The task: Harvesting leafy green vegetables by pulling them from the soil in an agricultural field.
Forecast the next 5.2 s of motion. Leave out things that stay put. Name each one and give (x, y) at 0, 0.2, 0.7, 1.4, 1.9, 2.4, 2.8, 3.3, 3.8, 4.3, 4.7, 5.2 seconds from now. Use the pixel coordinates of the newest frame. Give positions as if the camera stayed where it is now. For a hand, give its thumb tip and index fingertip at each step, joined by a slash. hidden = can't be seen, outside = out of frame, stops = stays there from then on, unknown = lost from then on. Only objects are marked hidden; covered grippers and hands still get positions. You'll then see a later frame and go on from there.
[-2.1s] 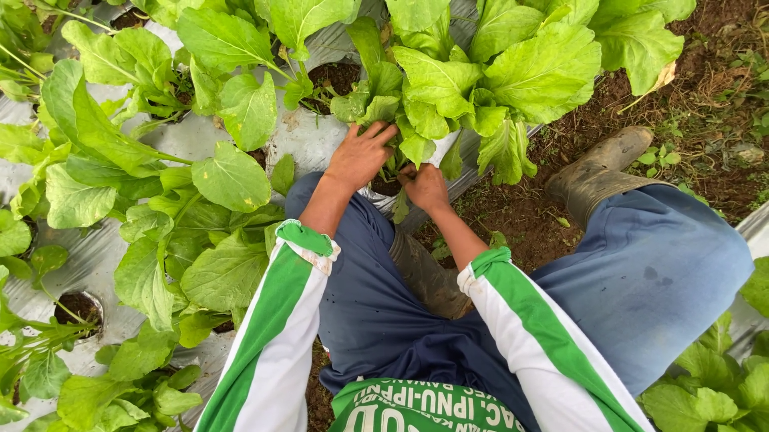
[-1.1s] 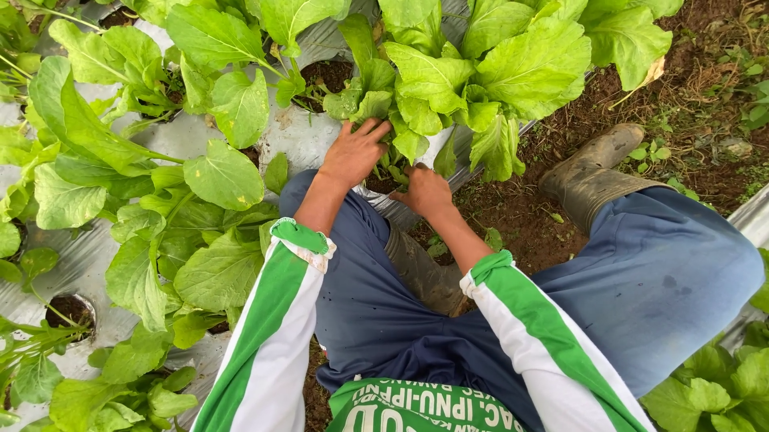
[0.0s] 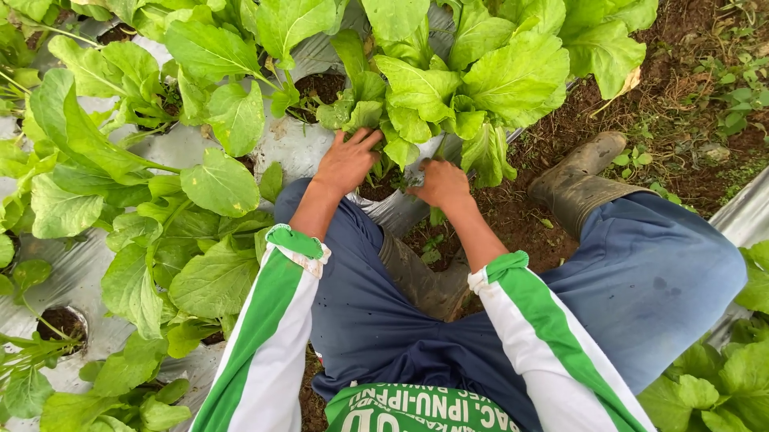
right hand: (409, 193)/(425, 175) (393, 195)/(411, 176) (411, 182)/(410, 177) (399, 178)/(411, 179) (418, 191)/(424, 184) (398, 185)/(410, 177) (402, 180)/(411, 170) (403, 178)/(409, 172) (415, 172)/(414, 169) (406, 193)/(413, 188) (434, 203)/(443, 207) (401, 177)/(408, 167)

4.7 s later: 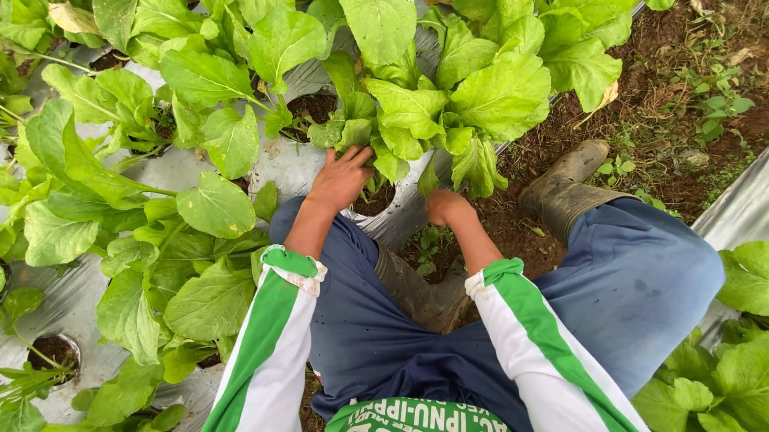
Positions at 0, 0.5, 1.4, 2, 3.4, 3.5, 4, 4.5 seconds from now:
right hand: (427, 214)/(436, 218) (394, 191)/(400, 180) (417, 213)/(415, 199) (392, 203)/(394, 200) (363, 204)/(361, 197) (363, 203)/(362, 200) (377, 212)/(376, 205) (368, 206)/(370, 209)

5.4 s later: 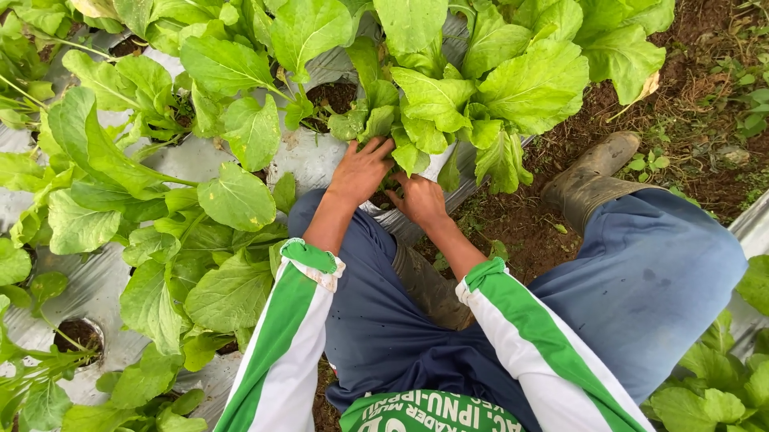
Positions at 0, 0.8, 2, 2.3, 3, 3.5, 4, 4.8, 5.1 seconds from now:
right hand: (392, 191)/(395, 179) (385, 190)/(385, 188) (384, 205)/(370, 199) (379, 203)/(372, 200) (378, 204)/(374, 203) (384, 209)/(374, 205) (375, 210)/(366, 196) (422, 208)/(425, 208) (431, 201)/(435, 202)

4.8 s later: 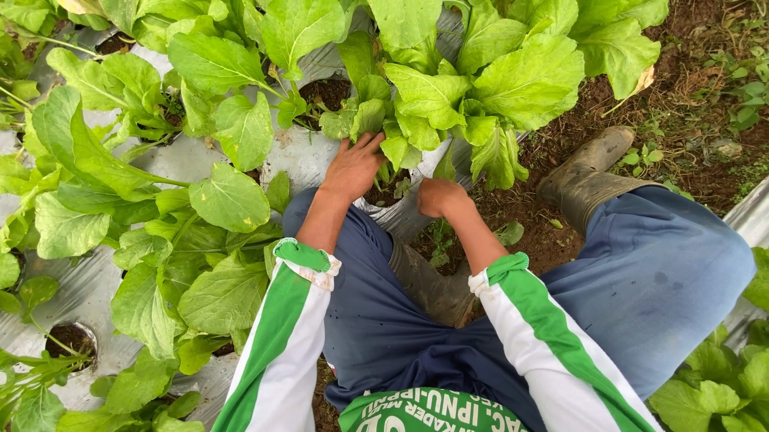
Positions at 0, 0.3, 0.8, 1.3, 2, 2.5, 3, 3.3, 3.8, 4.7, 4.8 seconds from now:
leafy mustard green plant: (382, 114) (384, 116) (395, 156) (386, 180) (410, 195) (413, 231) (415, 240) (413, 240) (410, 231) (410, 240) (413, 239)
left hand: (373, 165)/(381, 164) (379, 164)/(388, 160) (315, 132)/(321, 124) (337, 122)/(344, 127) (365, 169)/(376, 194) (401, 216)/(401, 202) (407, 238)/(415, 212) (403, 238)/(405, 210) (399, 221)/(410, 169) (404, 248)/(413, 198) (405, 247)/(411, 192)
right hand: (419, 206)/(422, 205) (428, 198)/(431, 199) (420, 182)/(414, 177) (413, 189)/(403, 180) (454, 151)/(453, 153) (423, 214)/(419, 204) (429, 177)/(428, 164) (409, 185)/(413, 170) (411, 204)/(400, 200) (442, 188)/(436, 181) (432, 197)/(428, 185)

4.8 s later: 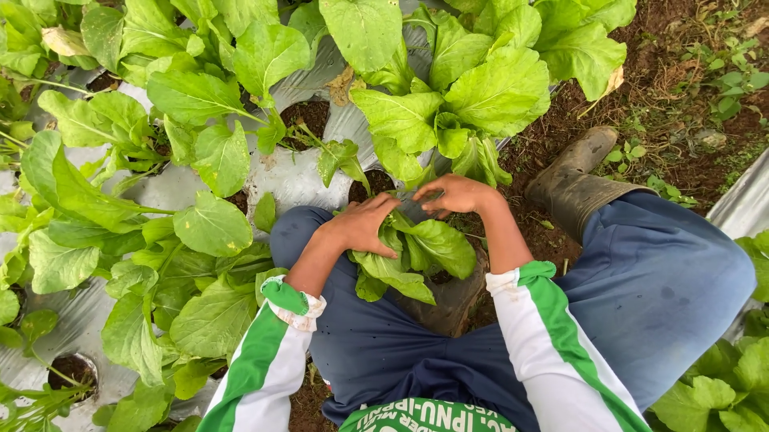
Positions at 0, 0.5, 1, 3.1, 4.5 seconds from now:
left hand: (398, 258)/(401, 203) (400, 256)/(401, 195) (396, 261)/(406, 219) (395, 267)/(406, 226) (395, 265)/(408, 226)
right hand: (421, 208)/(417, 195) (417, 211)/(401, 207) (423, 206)/(425, 202) (385, 177)/(386, 167) (414, 202)/(420, 196)

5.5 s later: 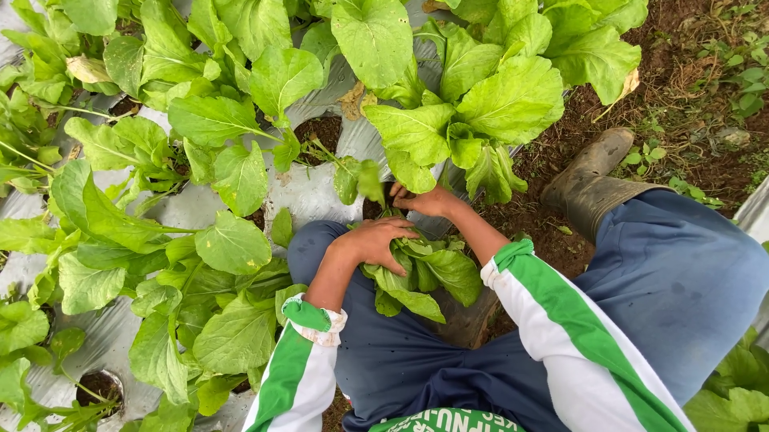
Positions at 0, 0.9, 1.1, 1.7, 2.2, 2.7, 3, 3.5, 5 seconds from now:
leafy mustard green plant: (418, 269) (416, 271) (416, 272) (415, 274) (418, 268) (420, 262) (401, 260) stops
broad-leaved mustard green plant: (251, 124) (251, 124) (251, 124) (251, 124) (251, 124) (251, 124) (251, 124) (251, 124) (197, 103)
left hand: (410, 274)/(420, 234) (409, 276)/(417, 235) (408, 277)/(416, 236) (410, 277)/(418, 236) (411, 273)/(420, 232) (408, 234)/(418, 210) (313, 173)/(325, 169) (319, 188)/(331, 180) (264, 136)/(273, 122)
right hand: (396, 204)/(395, 192) (390, 206)/(396, 197) (390, 204)/(397, 197) (397, 195)/(398, 193) (424, 201)/(422, 194) (481, 232)/(489, 225) (475, 221)/(476, 201) (364, 177)/(342, 168) (330, 166)/(326, 160)

